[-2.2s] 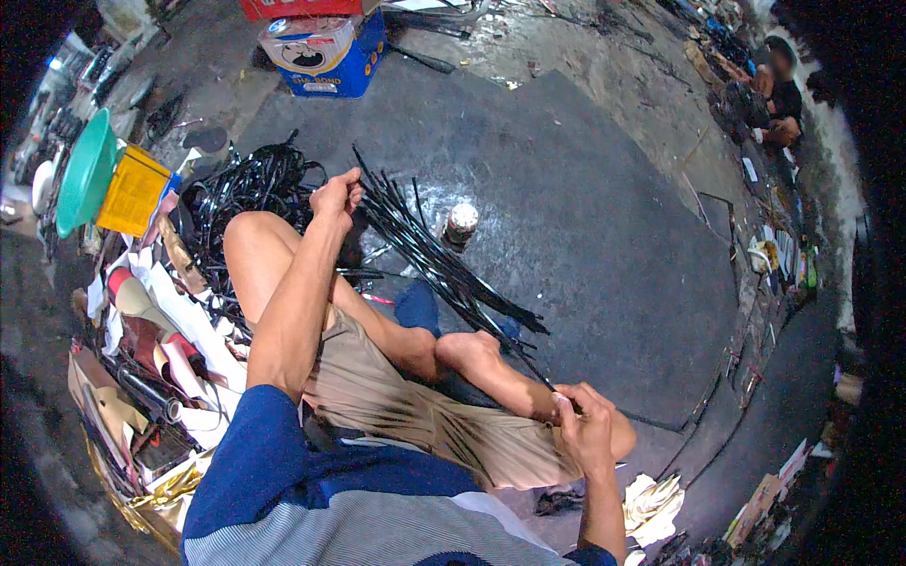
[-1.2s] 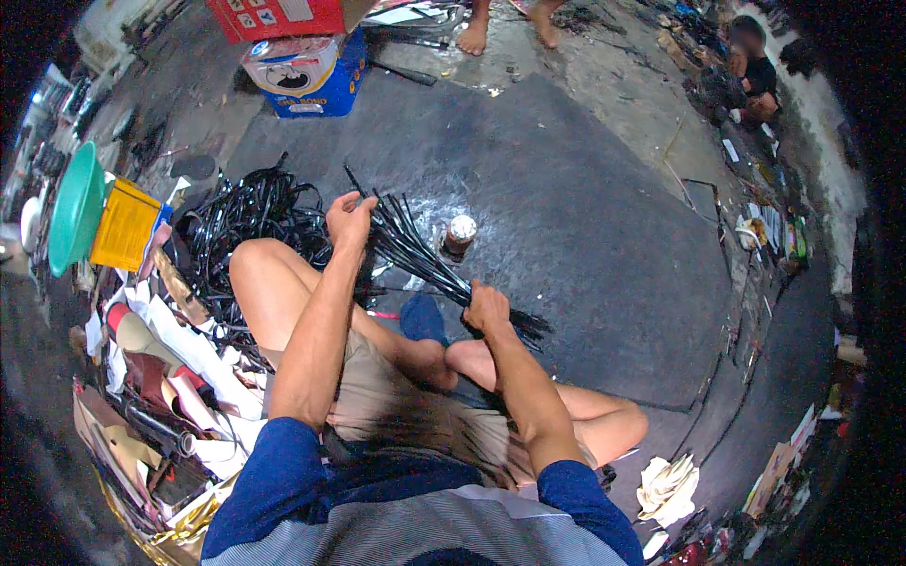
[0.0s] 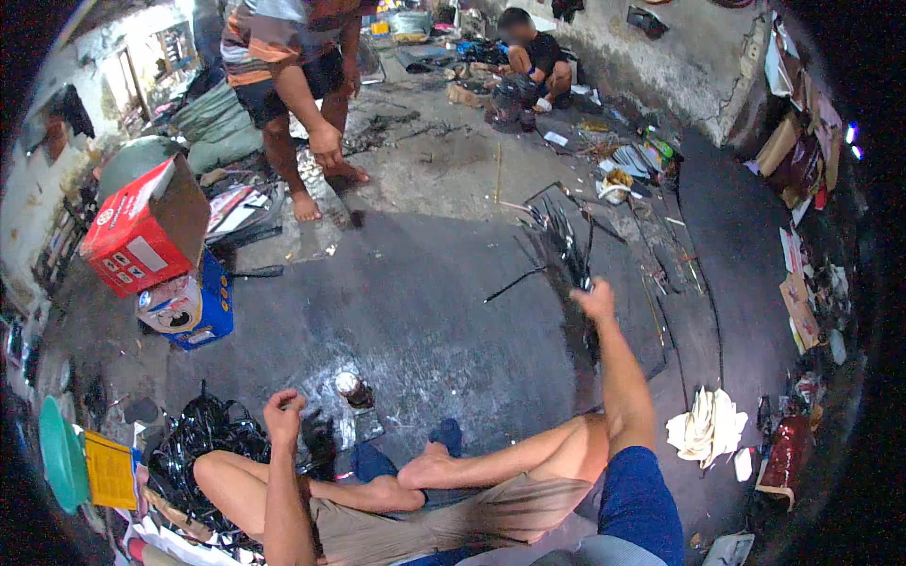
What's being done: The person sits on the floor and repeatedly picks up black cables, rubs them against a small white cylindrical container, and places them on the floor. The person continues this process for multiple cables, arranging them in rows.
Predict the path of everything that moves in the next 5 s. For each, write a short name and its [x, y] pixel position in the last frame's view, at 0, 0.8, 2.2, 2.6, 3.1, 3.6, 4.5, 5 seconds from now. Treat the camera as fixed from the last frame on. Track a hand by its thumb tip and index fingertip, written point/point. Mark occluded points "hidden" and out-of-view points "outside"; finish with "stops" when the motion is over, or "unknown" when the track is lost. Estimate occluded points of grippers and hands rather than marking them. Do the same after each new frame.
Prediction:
bundle of black strips: [575, 269] [557, 300] stops
small white-topped bottle: [353, 391] [353, 391] [353, 391] [353, 391] [353, 391] [353, 391] [353, 391] [383, 357]
long black strip: hidden hidden [323, 444] [326, 456] [249, 504] [150, 552] [344, 435] [366, 431]
left hand: [298, 400]/[293, 394] [173, 466]/[201, 445] [316, 456]/[308, 448] [321, 459]/[314, 451] [216, 490]/[224, 494] [94, 511]/[94, 508] [337, 421]/[340, 410] [352, 419]/[357, 405]
right hand: [574, 292]/[588, 289] [643, 396]/[603, 413] [535, 433]/[525, 461] [488, 439]/[471, 452] [454, 450]/[462, 449] [433, 422]/[438, 417] [374, 409]/[372, 357] [377, 368]/[391, 349]

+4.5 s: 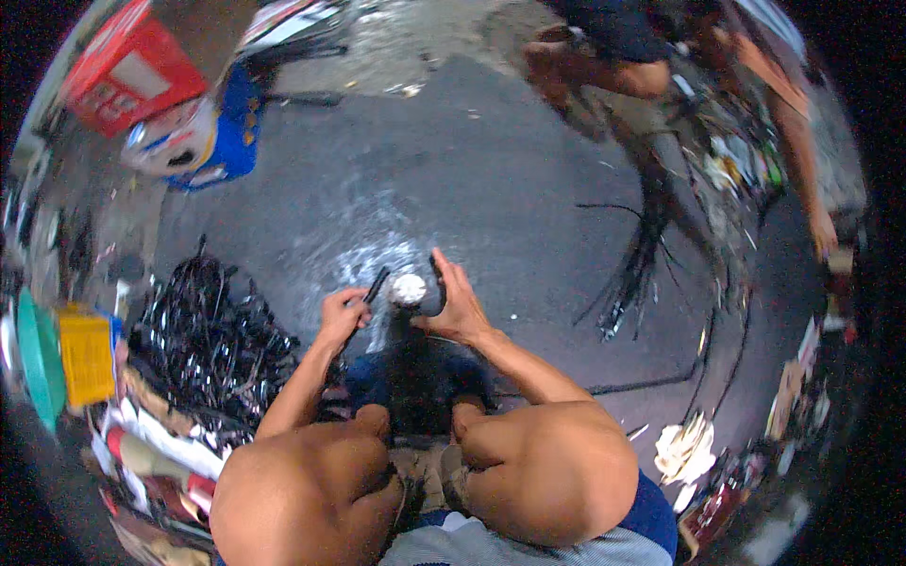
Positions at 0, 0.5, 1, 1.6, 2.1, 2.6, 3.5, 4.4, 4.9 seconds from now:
bundle of black strips: [643, 255] [643, 255] [643, 255] [643, 255] [643, 255] [643, 255] [643, 255] [643, 255] [619, 255]
small white-topped bottle: [409, 294] [453, 257] [463, 270] [419, 284] [409, 292] stops
long black strip: [360, 311] [382, 317] [390, 320] [404, 294] [421, 287] [439, 280] [626, 79] [529, 187] [529, 187]
left hand: [364, 307]/[369, 292] [385, 314]/[395, 295] [391, 324]/[402, 306] [394, 291]/[393, 292] [419, 309]/[412, 274] [419, 302]/[414, 277] [412, 315]/[400, 273] [295, 374]/[276, 344] [341, 364]/[338, 341]
right hand: [419, 312]/[438, 248] [440, 264]/[461, 241] [445, 283]/[476, 256] [413, 300]/[434, 264] [422, 304]/[428, 271] [433, 286]/[445, 270] [716, 37]/[718, 36] [657, 263]/[673, 286] [608, 259]/[622, 260]

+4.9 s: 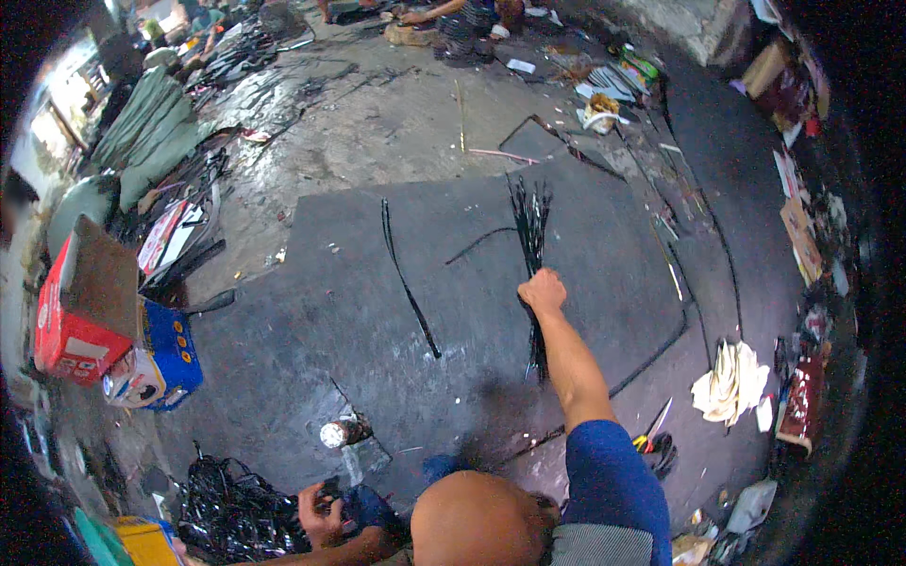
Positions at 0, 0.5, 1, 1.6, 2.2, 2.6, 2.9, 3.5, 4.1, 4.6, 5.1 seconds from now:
bundle of black strips: [535, 275] [541, 305] [706, 307] [713, 330] stops
small white-topped bottle: [344, 433] [344, 433] [344, 433] [344, 433] [344, 433] [344, 433] [344, 433] [344, 433] [356, 395] [350, 406] [370, 388]
long black strip: hidden hidden hidden hidden hidden hidden [328, 503] [361, 492] [330, 460] [341, 456] [356, 430]
left hand: [334, 504]/[320, 488] [343, 496]/[330, 481] [347, 490]/[343, 476] [357, 489]/[354, 477] [280, 501]/[277, 499] [352, 503]/[342, 502] [333, 511]/[335, 512] [361, 505]/[363, 496] [330, 455]/[326, 441] [340, 469]/[345, 443] [347, 434]/[349, 433]
right hand: [524, 287]/[540, 277] [530, 310]/[532, 312] [715, 280]/[711, 276] [587, 357]/[584, 354] [411, 402]/[421, 399] [388, 468]/[397, 456] [338, 498]/[351, 503] [364, 494]/[376, 484] [349, 408]/[362, 383] [344, 424]/[357, 388] [356, 410]/[367, 375]

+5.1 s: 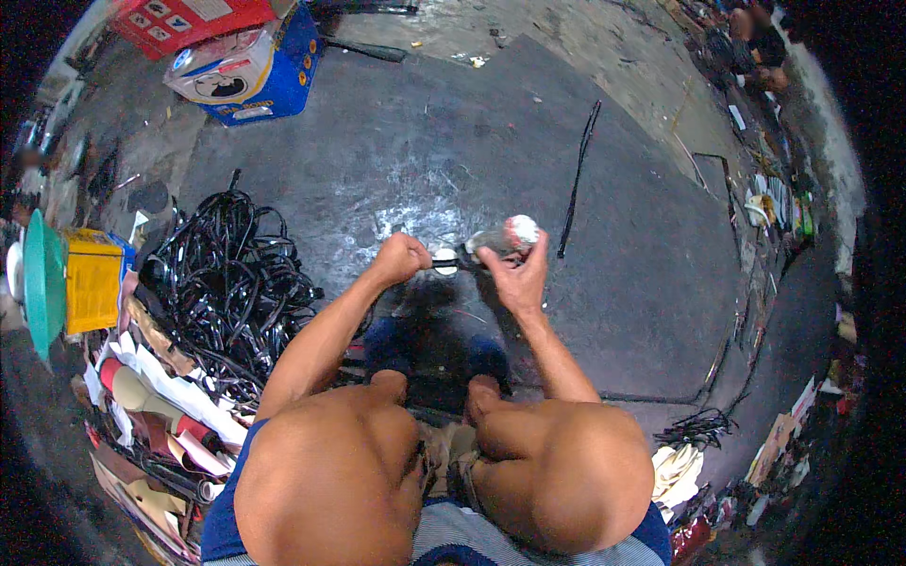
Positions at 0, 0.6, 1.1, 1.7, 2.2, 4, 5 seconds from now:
small white-topped bottle: [507, 241] [453, 260] [456, 259] [472, 255] [454, 262] [458, 259] [502, 240]
long black strip: [436, 263] [481, 263] [479, 257] [615, 168] [587, 56] [562, 145] [562, 145]
long black strip: hidden hidden hidden hidden hidden [391, 262] [425, 260]
left hand: [425, 261]/[426, 262] [452, 275]/[456, 243] [449, 273]/[457, 246] [456, 274]/[462, 242] [259, 223]/[236, 217] [390, 271]/[394, 262] [426, 263]/[424, 265]
right hand: [481, 250]/[515, 227] [468, 270]/[482, 248] [530, 250]/[541, 237] [797, 114]/[771, 66] [686, 74]/[697, 79] [446, 271]/[467, 244] [488, 244]/[517, 227]

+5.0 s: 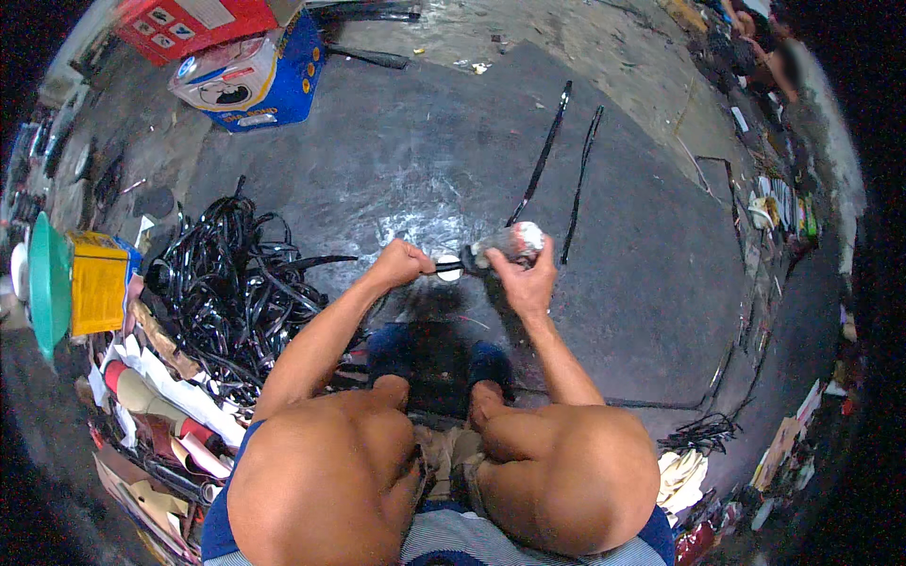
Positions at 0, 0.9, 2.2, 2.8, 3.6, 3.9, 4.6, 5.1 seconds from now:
small white-topped bottle: [508, 246] [460, 269] [471, 267] [471, 260] [507, 252] [525, 245] [461, 265] [457, 265]
long black strip: [432, 266] [485, 263] [512, 149] stops
long black strip: hidden hidden hidden [324, 255] [420, 283] [441, 270] [483, 265] [508, 264]
left hand: [432, 269]/[431, 271] [457, 282]/[465, 255] [327, 280]/[328, 260] [320, 259]/[317, 254] [421, 291]/[443, 273] [437, 270]/[434, 274] [462, 282]/[463, 251] [461, 278]/[462, 251]
right hand: [494, 251]/[524, 234] [480, 262]/[491, 256] [517, 216]/[523, 214] [455, 272]/[479, 245] [484, 263]/[524, 241] [505, 253]/[538, 236] [475, 272]/[491, 250] [605, 265]/[629, 229]

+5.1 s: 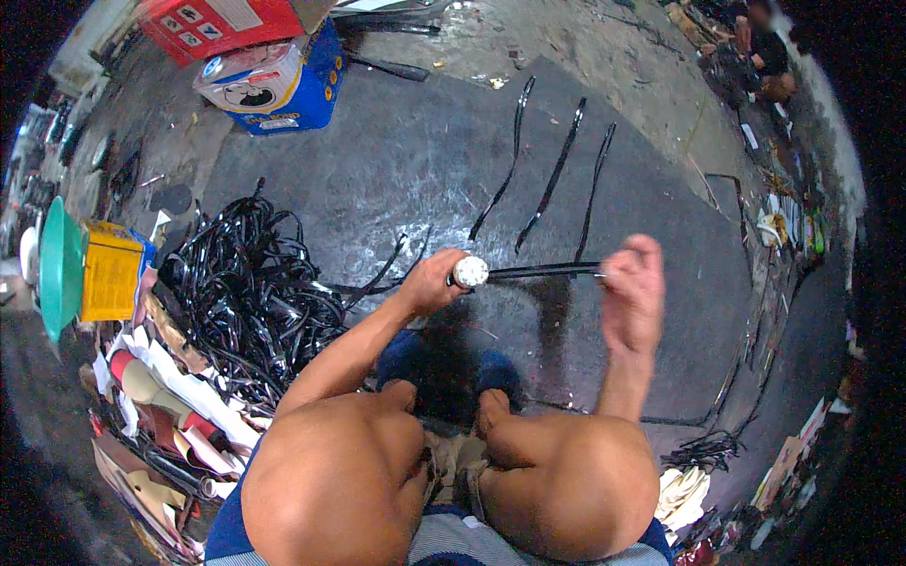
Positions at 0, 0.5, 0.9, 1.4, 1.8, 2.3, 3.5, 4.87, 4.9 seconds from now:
small white-topped bottle: [467, 275] [470, 276] [470, 276] [477, 271] [493, 257] [504, 263] [468, 274] [473, 276] [475, 273]
long black strip: [517, 272] [689, 190] [666, 228] stops
long black strip: hidden hidden [408, 264] [431, 275] [432, 292] [455, 275] [542, 269] [645, 219] [645, 219]
left hand: [471, 287]/[473, 261] [453, 274]/[456, 241] [424, 260]/[418, 248] [436, 275]/[441, 258] [442, 287]/[458, 267] [450, 277]/[449, 275] [468, 285]/[472, 262] [438, 273]/[445, 260] [437, 274]/[443, 259]
right hand: [611, 275]/[634, 239] [807, 150]/[808, 141] [722, 261]/[716, 266] [472, 287]/[486, 253] [480, 266]/[505, 252] [494, 273]/[518, 256] [665, 273]/[678, 258] [467, 285]/[486, 255] [467, 283]/[488, 256]

